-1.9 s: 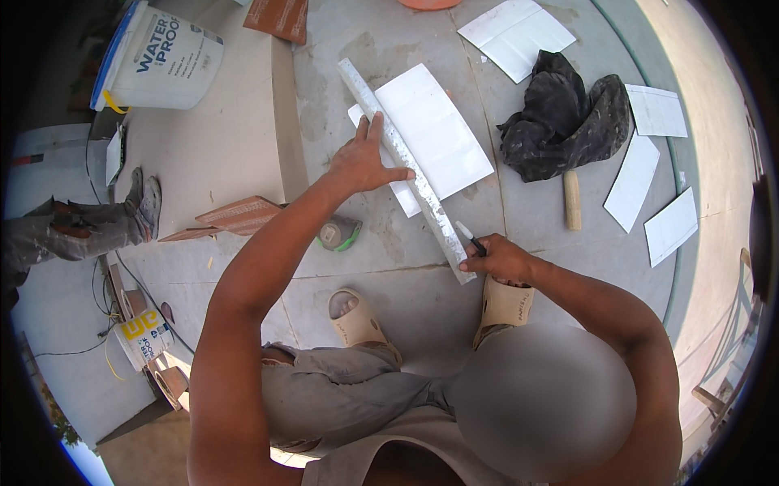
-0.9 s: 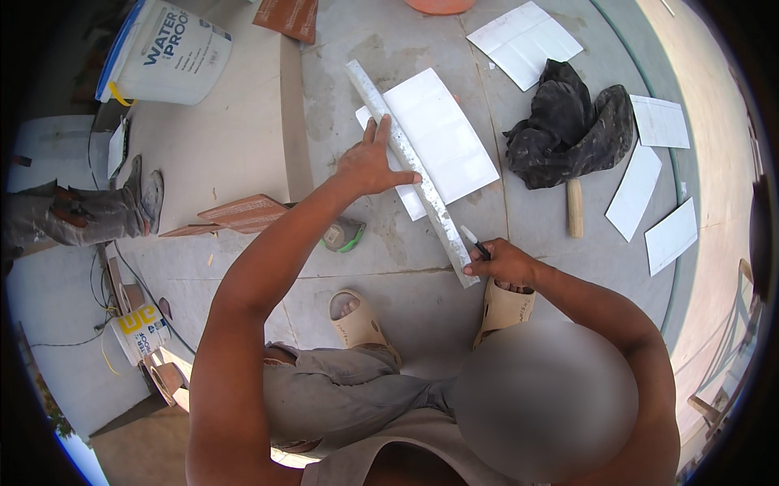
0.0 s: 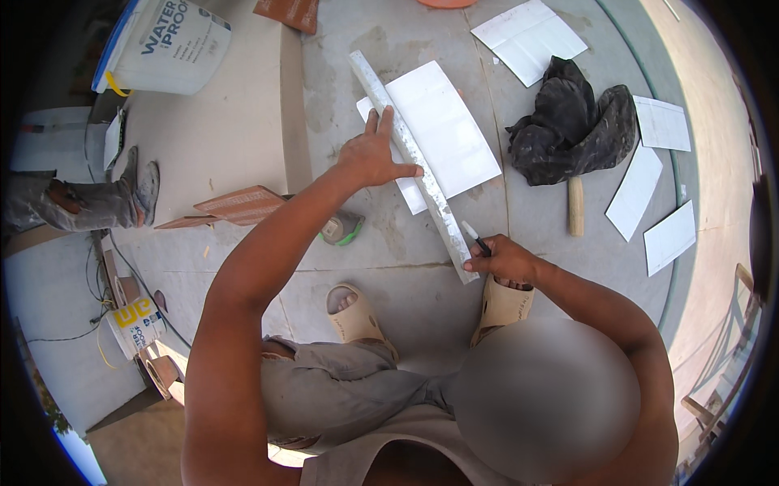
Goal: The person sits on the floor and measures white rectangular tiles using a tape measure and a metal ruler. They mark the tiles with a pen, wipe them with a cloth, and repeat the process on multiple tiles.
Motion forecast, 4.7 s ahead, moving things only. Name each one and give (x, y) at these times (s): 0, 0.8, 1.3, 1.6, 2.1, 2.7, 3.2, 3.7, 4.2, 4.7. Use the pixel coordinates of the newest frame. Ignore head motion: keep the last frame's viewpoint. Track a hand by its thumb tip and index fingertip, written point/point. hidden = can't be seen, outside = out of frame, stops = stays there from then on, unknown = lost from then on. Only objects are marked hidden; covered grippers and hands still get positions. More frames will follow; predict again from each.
long metal ruler: (416, 164) (417, 162) (416, 163) (415, 163) (417, 164) (416, 167) (412, 166) (389, 206) (391, 196) (391, 196)
black and white pen: (478, 241) (464, 114) (405, 93) (405, 93) (451, 175) (492, 213) (477, 205) (451, 237) (498, 190) (576, 221)
white rectangular tile: (431, 135) (431, 135) (431, 135) (431, 135) (431, 135) (431, 135) (431, 135) (431, 135) (432, 137) (517, 138)
right hand: (468, 268)/(475, 266) (439, 111)/(441, 118) (396, 100)/(399, 90) (398, 99)/(399, 90) (443, 180)/(446, 173) (480, 195)/(484, 218) (461, 210)/(467, 206) (438, 254)/(450, 249) (474, 158)/(473, 166) (569, 185)/(566, 190)

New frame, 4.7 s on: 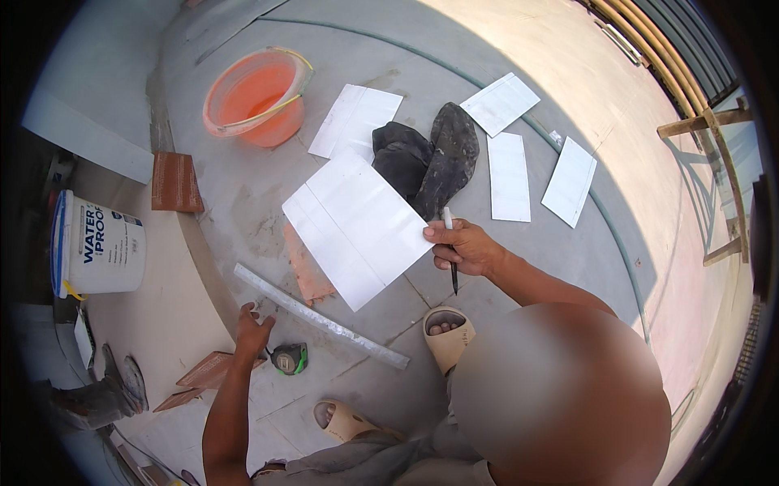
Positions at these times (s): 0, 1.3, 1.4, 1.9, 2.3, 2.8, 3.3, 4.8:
black and white pen: (452, 250) (497, 230) (496, 234) (417, 213) (309, 194) (319, 174) (294, 205) (419, 298)
white rectangular tile: (358, 227) (427, 181) (427, 180) (319, 188) (244, 200) (252, 191) (249, 197) (249, 197)
white rectangular tile with brown back: (209, 371) (220, 373) (223, 370) (220, 370) (229, 386) (244, 416) (256, 411) (318, 282)
left hand: (270, 319)/(248, 305) (191, 364)/(206, 382) (190, 367)/(208, 387) (192, 364)/(213, 379) (214, 392)/(229, 396) (249, 441)/(253, 437) (255, 448)/(255, 434) (309, 256)/(310, 245)
right hand: (427, 228)/(429, 234) (482, 211)/(485, 216) (481, 210)/(485, 212) (392, 192)/(396, 195) (281, 189)/(287, 190) (291, 175)/(297, 175) (297, 215)/(302, 199) (373, 292)/(375, 289)

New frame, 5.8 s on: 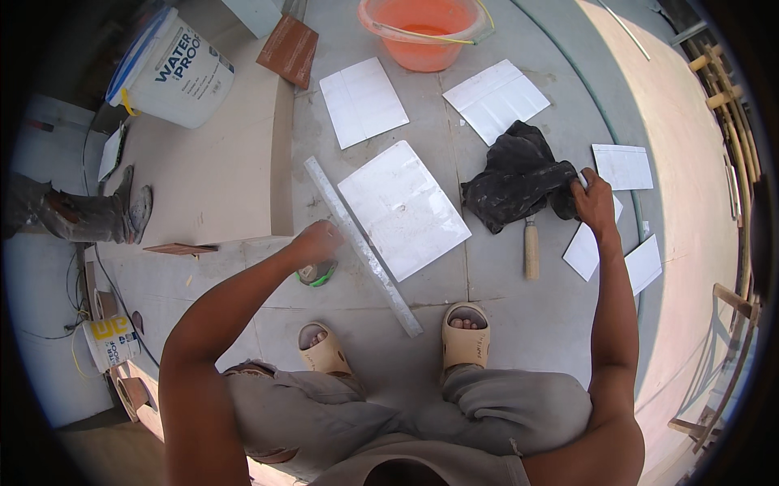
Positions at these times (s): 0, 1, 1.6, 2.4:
black and white pen: (583, 181) (399, 157) (411, 226) (487, 188)
black cloth: (517, 179) (457, 173) (451, 187) (491, 210)
left hand: (344, 237)/(335, 235) (383, 222)/(376, 207) (383, 219)/(379, 217) (379, 213)/(381, 220)
right hand: (573, 182)/(580, 180) (405, 162)/(398, 140) (420, 211)/(399, 198) (469, 210)/(470, 204)

